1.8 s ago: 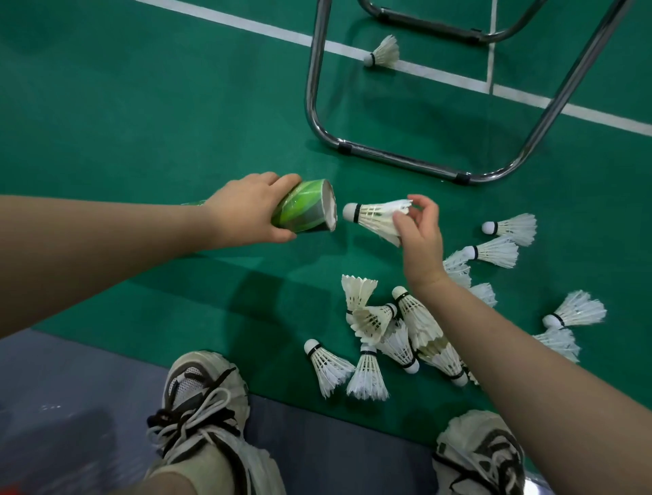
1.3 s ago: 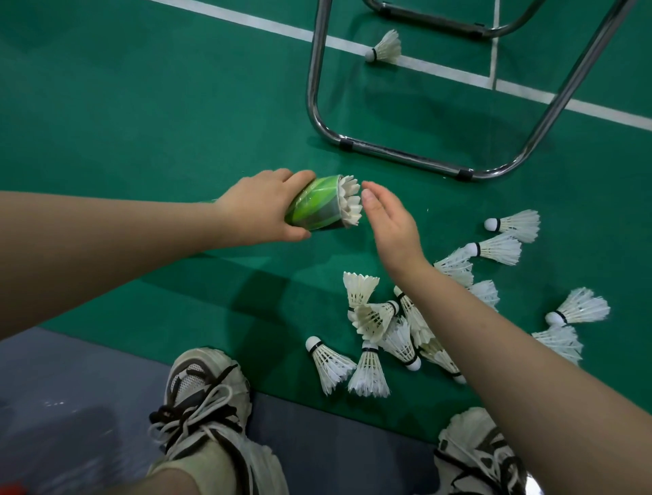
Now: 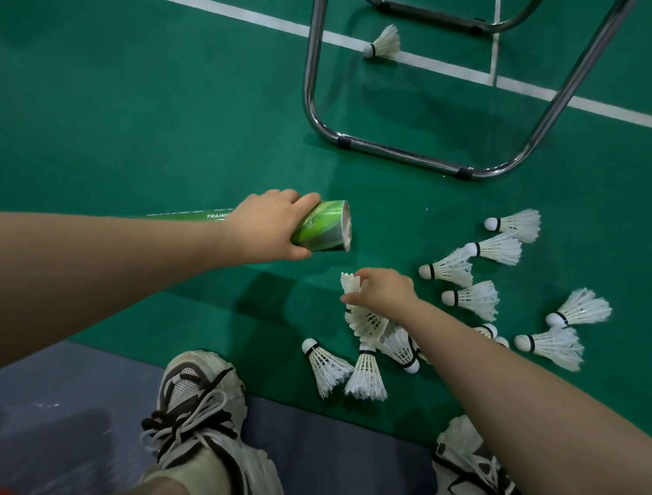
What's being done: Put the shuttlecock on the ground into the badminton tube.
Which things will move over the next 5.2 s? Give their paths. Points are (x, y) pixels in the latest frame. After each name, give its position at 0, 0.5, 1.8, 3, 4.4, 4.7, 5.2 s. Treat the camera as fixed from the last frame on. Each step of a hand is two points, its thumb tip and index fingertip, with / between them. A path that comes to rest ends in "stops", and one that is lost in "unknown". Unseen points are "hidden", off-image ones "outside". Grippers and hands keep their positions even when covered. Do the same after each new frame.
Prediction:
green shuttlecock tube: (260, 225) (265, 221) (242, 237) (265, 253) (354, 248) (363, 252) (363, 247)
white feather shuttlecock: (351, 288) (386, 209) hidden hidden hidden hidden hidden
white feather shuttlecock: (369, 325) (369, 325) hidden (367, 300) hidden hidden hidden
left hand: (312, 252)/(317, 199) (320, 247)/(321, 194) (316, 268)/(325, 212) (334, 291)/(346, 236) (380, 279)/(386, 226) (389, 283)/(397, 229) (395, 278)/(402, 227)
right hand: (340, 291)/(354, 277) (401, 199)/(382, 210) (339, 294)/(345, 284) (361, 330)/(348, 297) (423, 220)/(383, 249) (402, 223)/(379, 250) (412, 313)/(422, 293)

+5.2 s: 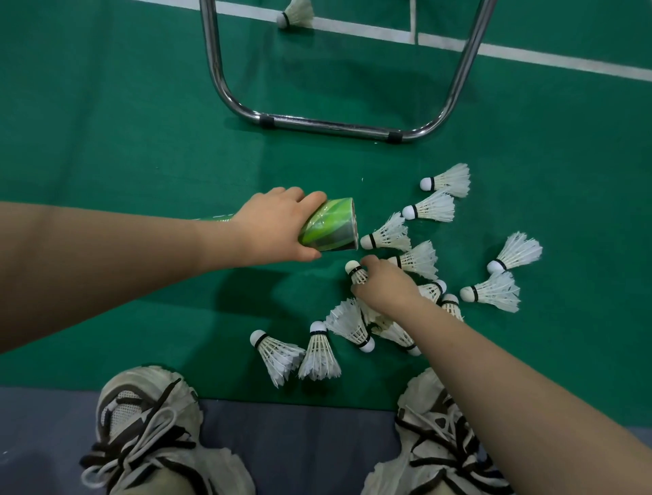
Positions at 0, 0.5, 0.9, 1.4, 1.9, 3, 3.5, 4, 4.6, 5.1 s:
green shuttlecock tube: (285, 227) (288, 218) (288, 215) (268, 222) (271, 230) (251, 225) stops
white feather shuttlecock: (361, 277) (370, 223) (378, 216) (365, 227) (360, 227) (341, 207) (343, 206) (343, 201) (340, 205) (341, 198)
white feather shuttlecock: (377, 311) (372, 253) (386, 245) (388, 244) (385, 235) (407, 189) (398, 180) (397, 172) (362, 203) (362, 206)
left hand: (322, 252)/(323, 199) (321, 243)/(320, 189) (322, 237)/(320, 183) (313, 241)/(319, 189) (313, 251)/(351, 200) (299, 238)/(335, 192) (302, 236)/(338, 190) (304, 233)/(341, 182) (309, 235)/(344, 152) (311, 229)/(339, 150)
right hand: (354, 285)/(363, 263) (363, 221)/(371, 208) (383, 207)/(370, 214) (360, 208)/(355, 226) (377, 178)/(365, 203) (408, 196)/(402, 187) (412, 177)/(409, 168) (405, 168)/(405, 162) (370, 206)/(359, 199) (369, 200)/(382, 188)

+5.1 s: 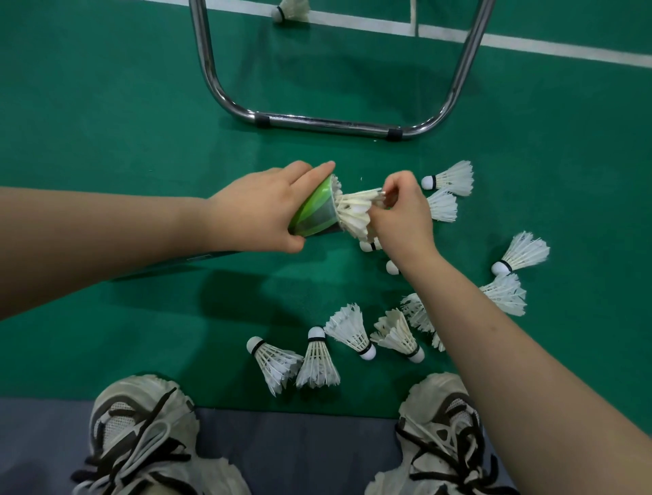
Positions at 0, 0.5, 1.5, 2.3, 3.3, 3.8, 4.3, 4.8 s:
green shuttlecock tube: (244, 230) (245, 230) (294, 236) (298, 281) (305, 272) (279, 256) (269, 254) (282, 124)
white feather shuttlecock: (358, 212) (343, 200) hidden hidden hidden hidden hidden hidden
white feather shuttlecock: (398, 336) (398, 336) (398, 336) (398, 336) (411, 245) (385, 234) hidden hidden
left hand: (306, 235)/(333, 152) (305, 233)/(332, 151) (329, 255)/(364, 178) (341, 307)/(389, 236) (341, 292)/(385, 218) (338, 265)/(372, 187) (358, 251)/(394, 162) (356, 67)/outside
right hand: (367, 205)/(380, 192) (353, 175)/(326, 202) (374, 203)/(368, 223) (374, 294)/(380, 290) (430, 231)/(431, 252) (404, 220)/(390, 242) (357, 234)/(352, 232) outside

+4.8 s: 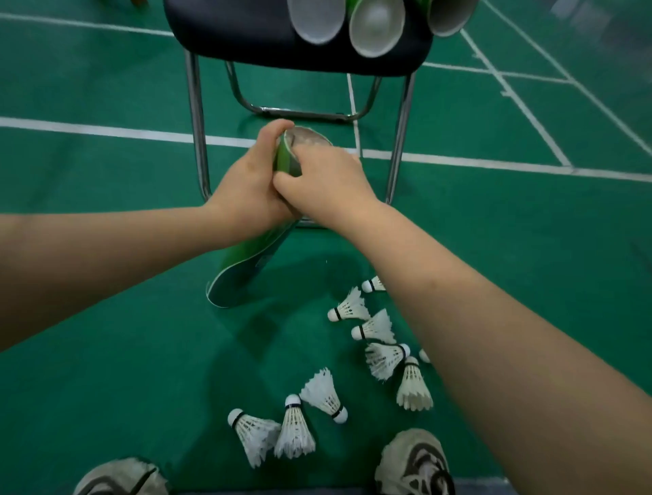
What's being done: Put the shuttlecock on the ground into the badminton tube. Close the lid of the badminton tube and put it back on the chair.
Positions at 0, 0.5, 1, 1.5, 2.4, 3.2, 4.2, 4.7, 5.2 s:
green shuttlecock tube: (260, 230) (209, 208) (186, 187) (184, 133) (182, 105) (179, 100) (177, 125) (173, 135) (175, 135)
left hand: (302, 198)/(291, 122) (228, 129)/(232, 73) (194, 104)/(167, 45) (204, 41)/outside (198, 18)/outside (193, 12)/outside (194, 45)/outside (197, 61)/(139, 9) (197, 64)/(141, 15)
right hand: (278, 169)/(278, 152) (207, 116)/(222, 150) (144, 84)/(165, 107) outside outside outside outside outside outside

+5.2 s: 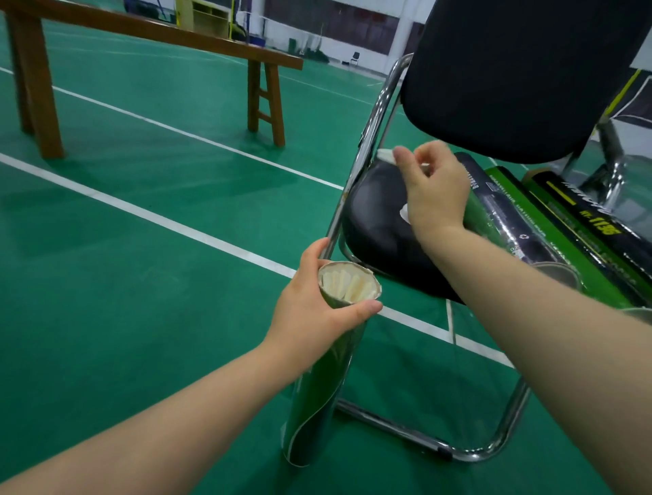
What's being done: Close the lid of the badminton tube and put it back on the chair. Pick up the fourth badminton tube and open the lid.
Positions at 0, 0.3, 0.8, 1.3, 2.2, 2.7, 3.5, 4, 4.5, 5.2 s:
green shuttlecock tube: (322, 371) (305, 423) outside outside outside hidden outside outside outside outside
black and green shuttlecock tube: (593, 225) (593, 225) (593, 225) (593, 225) (593, 225) (593, 225) (593, 225) (593, 225) (595, 229) outside
white plastic tube lid: (397, 158) (342, 310) (317, 401) (302, 382) outside hidden outside outside outside outside
left hand: (379, 303)/(334, 235) (380, 345)/(328, 269) (354, 460)/(326, 359) (307, 399)/(320, 345) outside/(339, 398) unknown
right hand: (396, 147)/(408, 170) (353, 321)/(371, 336) (304, 424)/(317, 431) (284, 431)/(288, 381) outside/(310, 488) unknown

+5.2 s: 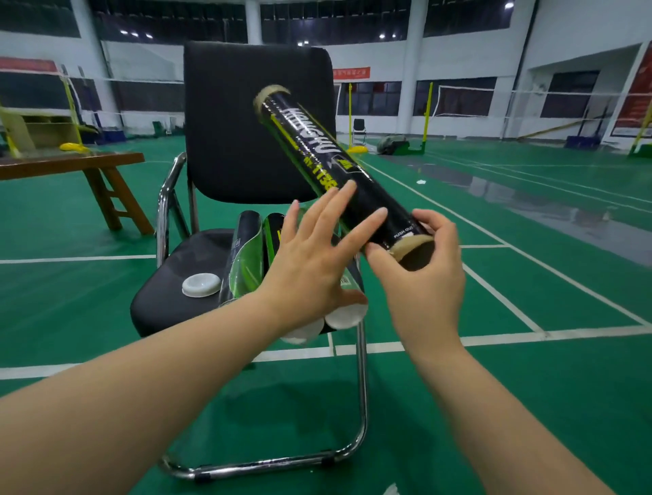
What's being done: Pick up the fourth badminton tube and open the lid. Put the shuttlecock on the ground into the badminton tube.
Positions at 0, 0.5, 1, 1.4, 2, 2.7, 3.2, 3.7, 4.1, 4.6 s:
black and green shuttlecock tube: (341, 176) (3, 196) outside outside outside outside outside outside outside outside
left hand: (366, 298)/(377, 206) (111, 358)/(67, 201) outside outside outside outside outside outside outside outside

